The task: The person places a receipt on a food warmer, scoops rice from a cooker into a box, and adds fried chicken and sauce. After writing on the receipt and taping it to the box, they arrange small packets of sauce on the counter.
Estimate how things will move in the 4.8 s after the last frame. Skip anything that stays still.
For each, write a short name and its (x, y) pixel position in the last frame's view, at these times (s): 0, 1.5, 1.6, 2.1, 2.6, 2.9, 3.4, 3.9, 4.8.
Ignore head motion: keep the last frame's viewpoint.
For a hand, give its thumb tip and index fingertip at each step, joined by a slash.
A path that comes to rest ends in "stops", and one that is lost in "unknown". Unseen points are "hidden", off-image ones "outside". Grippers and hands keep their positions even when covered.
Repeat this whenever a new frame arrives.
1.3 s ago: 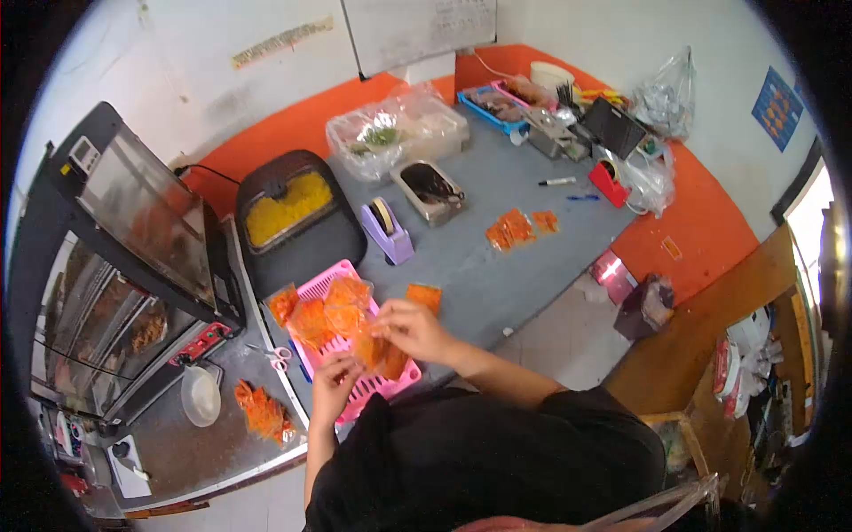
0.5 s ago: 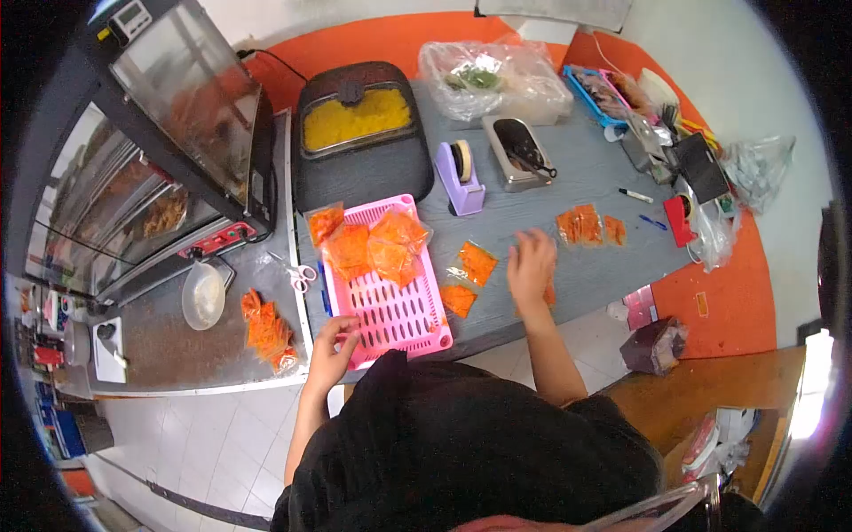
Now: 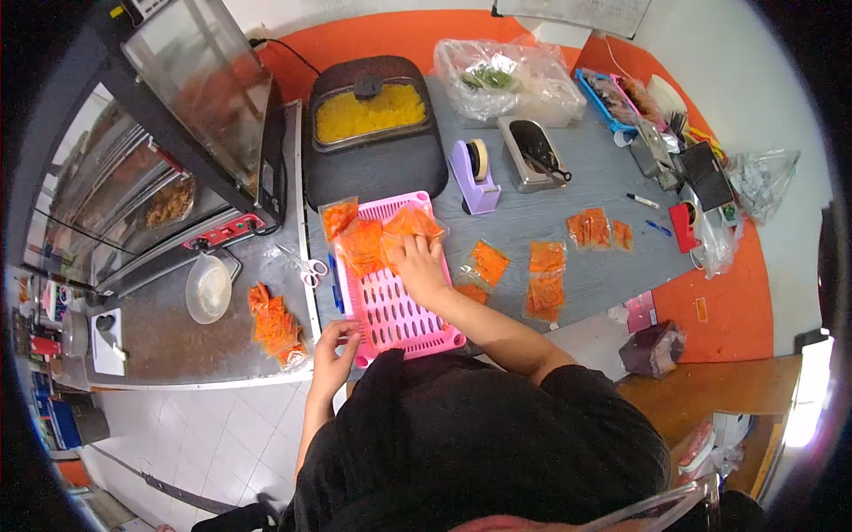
orange sauce packets with pink band: (405, 242) (395, 299) (405, 292) (491, 265) (460, 284) (460, 289) (494, 267) (485, 267) (492, 269)
left hand: (357, 337)/(356, 327) (367, 317)/(359, 299) (370, 321)/(362, 304) (406, 330)/(397, 305) (435, 324)/(431, 309) (436, 327)/(435, 311) (405, 337)/(402, 317) (336, 345)/(335, 335) (317, 342)/(317, 334)
right hand: (405, 262)/(402, 246) (426, 286)/(425, 283) (444, 265)/(442, 265) (511, 248)/(511, 248) (490, 260)/(488, 236) (478, 276)/(490, 219) (501, 273)/(514, 247) (447, 276)/(457, 261) (363, 250)/(353, 235)

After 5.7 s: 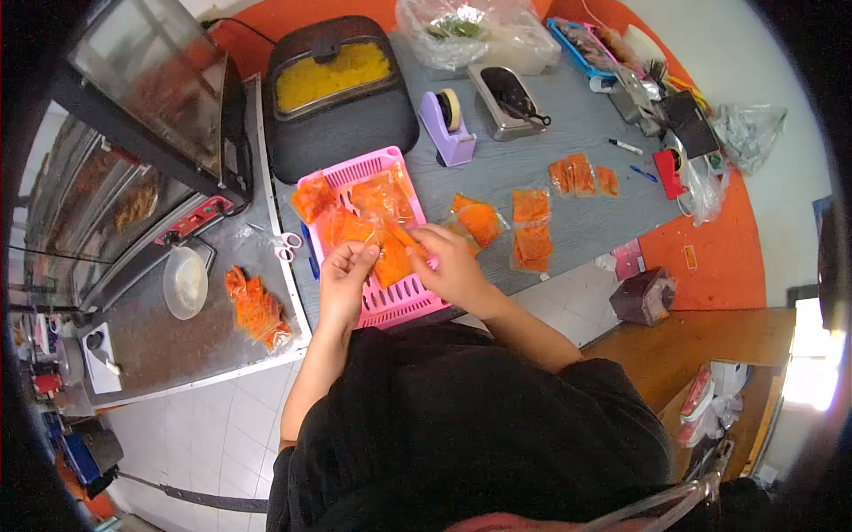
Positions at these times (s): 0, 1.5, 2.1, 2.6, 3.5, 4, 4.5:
orange sauce packets: (390, 250) (466, 231) hidden hidden hidden hidden hidden
orange sauce packets: (349, 233) (351, 241) (449, 234) (465, 231) (477, 239) stops
small orange sauce packet: (313, 198) (313, 198) (313, 198) (311, 195) (479, 213) stops
strip of orange sauce packets: (381, 196) (381, 196) (381, 196) (381, 196) (391, 199) (388, 221) (456, 225)
strip of orange sauce packets: hidden hidden hidden hidden hidden (365, 243) (408, 247)
left hand: (372, 250)/(374, 251) (324, 310)/(320, 301) (318, 306)/(314, 300) (303, 213)/(299, 218) (381, 211)/(391, 182) (356, 239)/(363, 230) (386, 202)/(384, 183)
right hand: (404, 264)/(405, 234) (366, 264)/(363, 225) (467, 229)/(463, 198) (467, 227)/(477, 205) (482, 231)/(508, 196) (418, 257)/(413, 227) (459, 231)/(453, 225)

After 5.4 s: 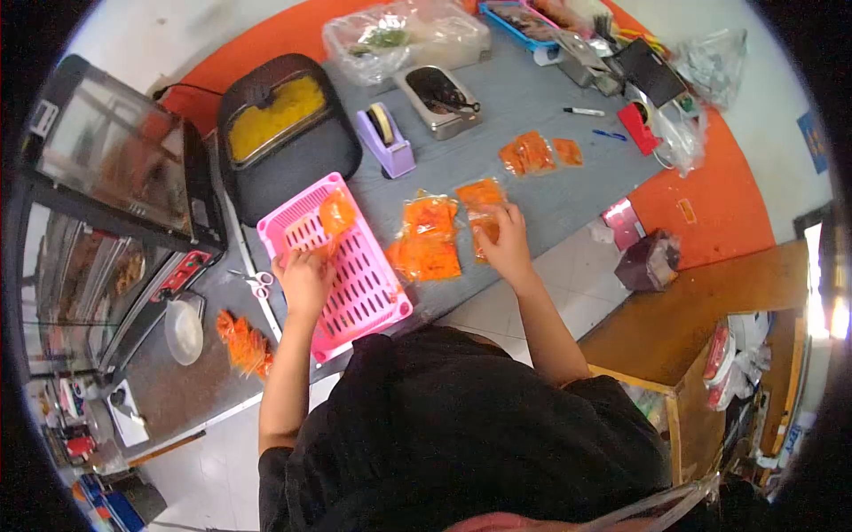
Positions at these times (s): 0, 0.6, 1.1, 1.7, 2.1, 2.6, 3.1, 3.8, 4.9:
strip of orange sauce packets: (485, 217) (480, 235) stops
strip of orange sauce packets: (314, 255) (331, 270) (453, 211) (493, 197) stops
folded orange sauce packet: (337, 213) (337, 213) (337, 213) (337, 213) (327, 213) (298, 284) (299, 279) (307, 295) (344, 274)
left hand: (328, 266)/(322, 262) (304, 271)/(312, 272) (313, 297)/(310, 286) (295, 337)/(293, 330) (282, 346)/(280, 340) (308, 288)/(314, 281) (310, 296)/(309, 288) (307, 303)/(308, 301) (316, 310)/(288, 293)
right hand: (481, 229)/(488, 207) (353, 262)/(322, 246) (469, 196)/(468, 179) (501, 176)/(498, 165) (334, 230)/(329, 226) (314, 281)/(312, 275) (318, 303)/(322, 293) (327, 314)/(317, 279) (359, 257)/(353, 253)

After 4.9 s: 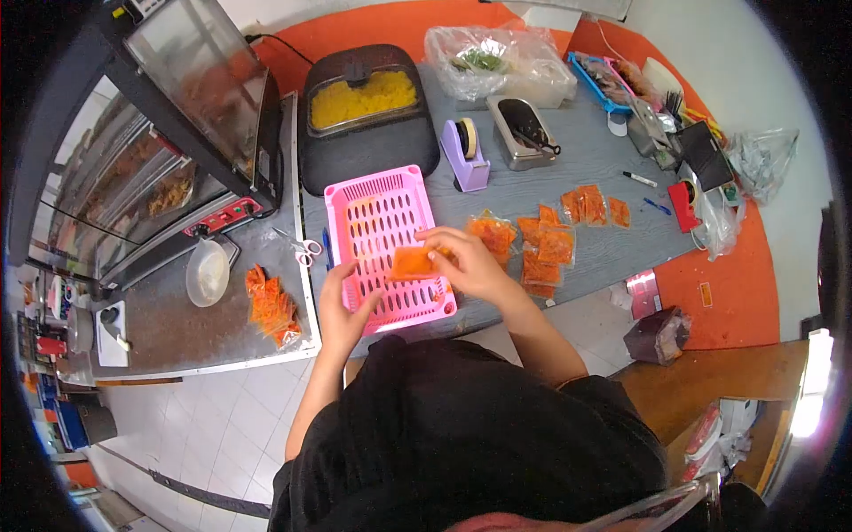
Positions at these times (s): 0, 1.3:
folded orange sauce packet: (414, 262) (358, 283)
left hand: (372, 289)/(349, 265) (345, 279)/(351, 265)
right hand: (434, 251)/(428, 246) (454, 242)/(453, 230)

